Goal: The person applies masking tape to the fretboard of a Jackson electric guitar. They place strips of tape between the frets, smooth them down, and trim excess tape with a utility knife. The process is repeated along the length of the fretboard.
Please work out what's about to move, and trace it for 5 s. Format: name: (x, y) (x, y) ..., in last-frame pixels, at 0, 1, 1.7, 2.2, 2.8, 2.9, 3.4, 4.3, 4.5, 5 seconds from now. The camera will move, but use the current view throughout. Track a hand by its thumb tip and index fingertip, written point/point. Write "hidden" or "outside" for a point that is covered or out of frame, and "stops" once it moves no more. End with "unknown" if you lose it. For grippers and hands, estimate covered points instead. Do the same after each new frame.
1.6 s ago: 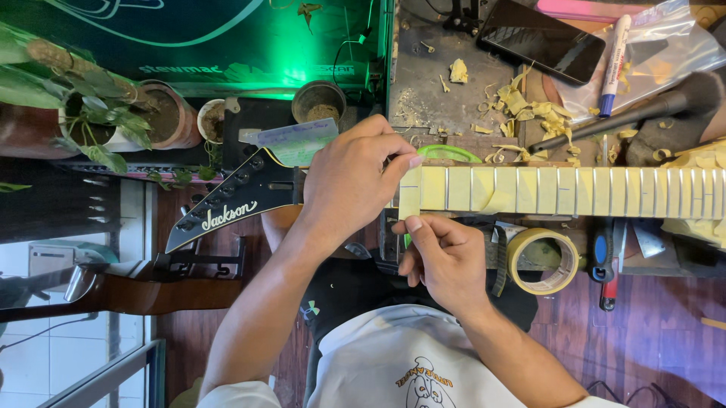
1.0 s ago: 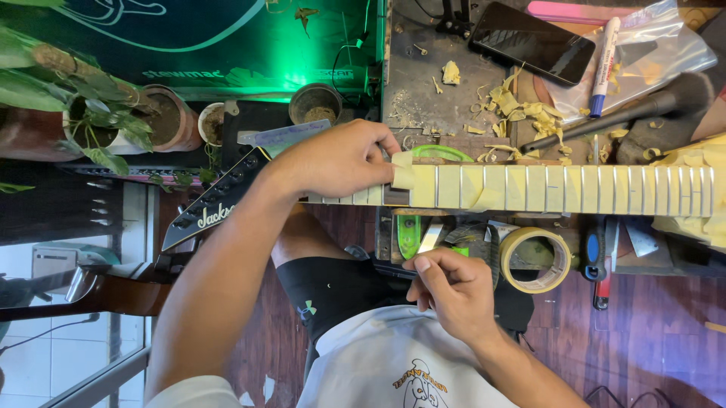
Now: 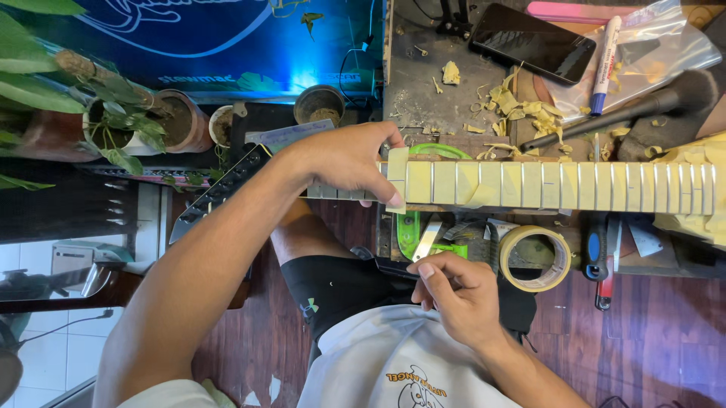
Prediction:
strip of yellow masking tape: hidden (450, 256) (475, 225) (422, 232) (401, 182) (399, 183) (399, 184) (401, 181) (400, 183) (392, 187)
left hand: (395, 207)/(401, 159) (400, 147)/(392, 129) (461, 246)/(467, 218) (400, 224)/(391, 212) (388, 155)/(390, 126) (386, 154)/(389, 126) (384, 156)/(387, 128) (380, 149)/(383, 126) (387, 143)/(380, 125) (379, 151)/(377, 124)
right hand: (426, 264)/(413, 276) (515, 229)/(516, 219) (476, 233)/(476, 211) (435, 245)/(440, 222) (403, 206)/(410, 199) (396, 208)/(404, 202) (394, 211)/(390, 192) (406, 246)/(389, 180) (425, 243)/(402, 213) (432, 125)/(409, 85)

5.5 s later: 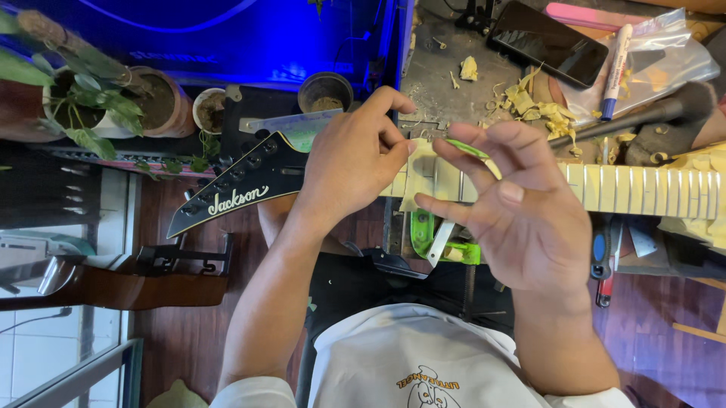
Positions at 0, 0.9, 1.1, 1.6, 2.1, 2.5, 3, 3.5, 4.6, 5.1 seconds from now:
steel utility knife blade: (400, 267) (400, 267) (400, 267) (441, 255) (435, 203) (428, 193) (425, 192) (428, 209) (428, 232) (413, 242)
left hand: (411, 144)/(411, 114) (418, 143)/(410, 118) (415, 150)/(410, 122) (409, 141)/(410, 122) (412, 146)/(410, 120) (412, 145)/(412, 119) (412, 145)/(411, 119) (414, 143)/(410, 119) (395, 194)/(400, 194) (386, 196)/(395, 193)
right hand: (498, 191)/(495, 137) (491, 247)/(485, 242) (454, 275)/(444, 253) (458, 286)/(444, 278) (449, 227)/(456, 194) (440, 214)/(441, 184) (438, 211)/(433, 183) (439, 229)/(434, 201) (442, 254)/(442, 224) (442, 264)/(418, 240)

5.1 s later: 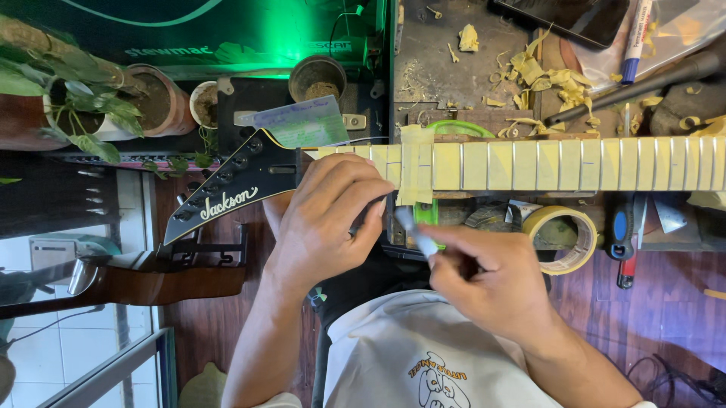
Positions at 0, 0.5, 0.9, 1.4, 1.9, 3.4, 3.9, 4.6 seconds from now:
steel utility knife blade: (416, 232) (434, 255) (444, 257) (458, 236) (449, 185) (434, 191) (426, 245) (472, 265)
left hand: (378, 192)/(387, 188) (381, 193)/(395, 200) (384, 74)/(391, 77) (359, 50)/(354, 49) (393, 127)/(379, 113) (395, 134)/(376, 122) (397, 135)/(381, 119) (418, 191)/(400, 129)
right hand: (445, 258)/(418, 233) (459, 275)/(439, 252) (467, 277)/(450, 253) (476, 265)/(468, 236) (460, 221)/(466, 192) (445, 236)/(435, 210) (443, 287)/(429, 259) (496, 293)/(481, 281)

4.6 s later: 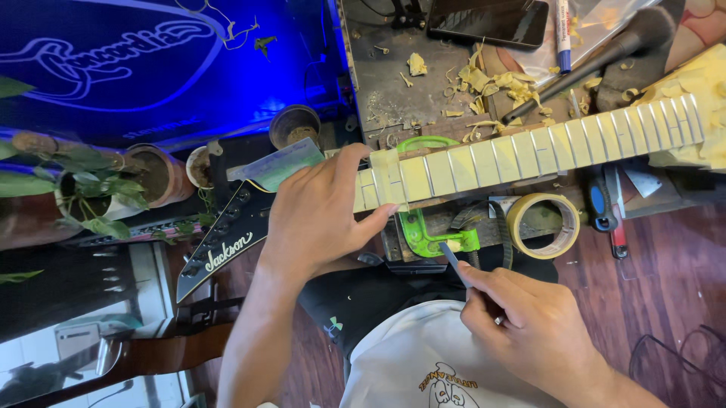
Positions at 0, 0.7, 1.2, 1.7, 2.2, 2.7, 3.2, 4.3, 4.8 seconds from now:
steel utility knife blade: (454, 263) (473, 264) (462, 257) (463, 253) (472, 253) (470, 255) (473, 250) (447, 240) (448, 239)
left hand: (391, 206)/(362, 156) (349, 174)/(355, 168) (369, 225)/(368, 167) (399, 191)/(400, 203) (344, 81)/(332, 104) (359, 145)/(356, 154) (328, 90)/(309, 130) (359, 147)/(357, 107) (390, 211)/(389, 173)
right hand: (482, 285)/(465, 276) (501, 287)/(483, 275) (487, 281)/(472, 263) (486, 277)/(472, 257) (497, 279)/(483, 258) (495, 278)/(478, 257) (500, 273)/(484, 254) (472, 266)/(460, 250) (474, 255)/(463, 244)

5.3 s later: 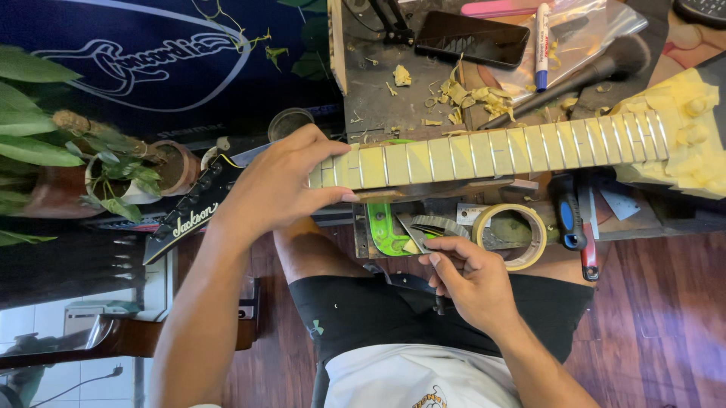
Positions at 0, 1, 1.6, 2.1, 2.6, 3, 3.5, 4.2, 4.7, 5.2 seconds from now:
steel utility knife blade: (414, 236) (416, 237) (439, 286) (420, 280) (408, 278) (394, 276) (385, 275) (395, 268) (398, 268) hidden
left hand: (350, 198)/(347, 153) (356, 206)/(341, 150) (362, 206)/(348, 152) (394, 238)/(424, 175) (397, 246)/(413, 184) (335, 198)/(330, 150) (348, 248)/(352, 192) (359, 238)/(352, 183) (391, 236)/(378, 199) (406, 248)/(406, 241)
right hand: (434, 255)/(426, 245) (441, 260)/(430, 247) (450, 279)/(440, 264) (448, 271)/(440, 260) (443, 273)/(434, 263) (432, 267)/(426, 256) (419, 266)/(412, 258) (428, 265)/(420, 258) (436, 273)/(428, 263) (491, 280)/(499, 253)

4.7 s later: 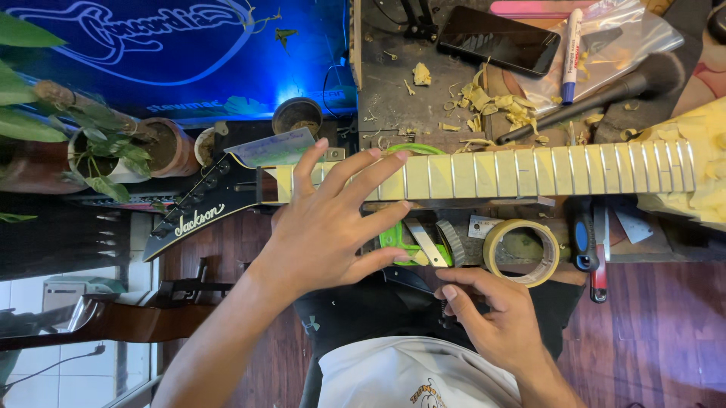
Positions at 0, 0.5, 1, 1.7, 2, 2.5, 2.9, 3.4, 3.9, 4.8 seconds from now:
roll of yellow masking tape: (521, 252) (520, 254) (519, 286) (515, 270) (509, 301) (497, 271) (545, 259) (541, 308) (550, 298) (527, 344)
left hand: (411, 253)/(399, 212) (425, 265)/(425, 258) (488, 309)/(491, 277) (477, 274)/(449, 267) (485, 279)/(501, 226) (454, 256)/(466, 238) (501, 262)/(512, 244) (509, 251)/(496, 248) (517, 311)/(531, 292) (464, 350)/(482, 335)
right hand: (450, 288)/(440, 277) (500, 295)/(510, 267) (522, 327)/(522, 313) (517, 321)/(517, 308) (533, 340)/(522, 328) (527, 315)/(526, 300) (573, 312)/(569, 296) (572, 355)/(572, 340) (578, 346)/(571, 332) (591, 342)/(558, 332)

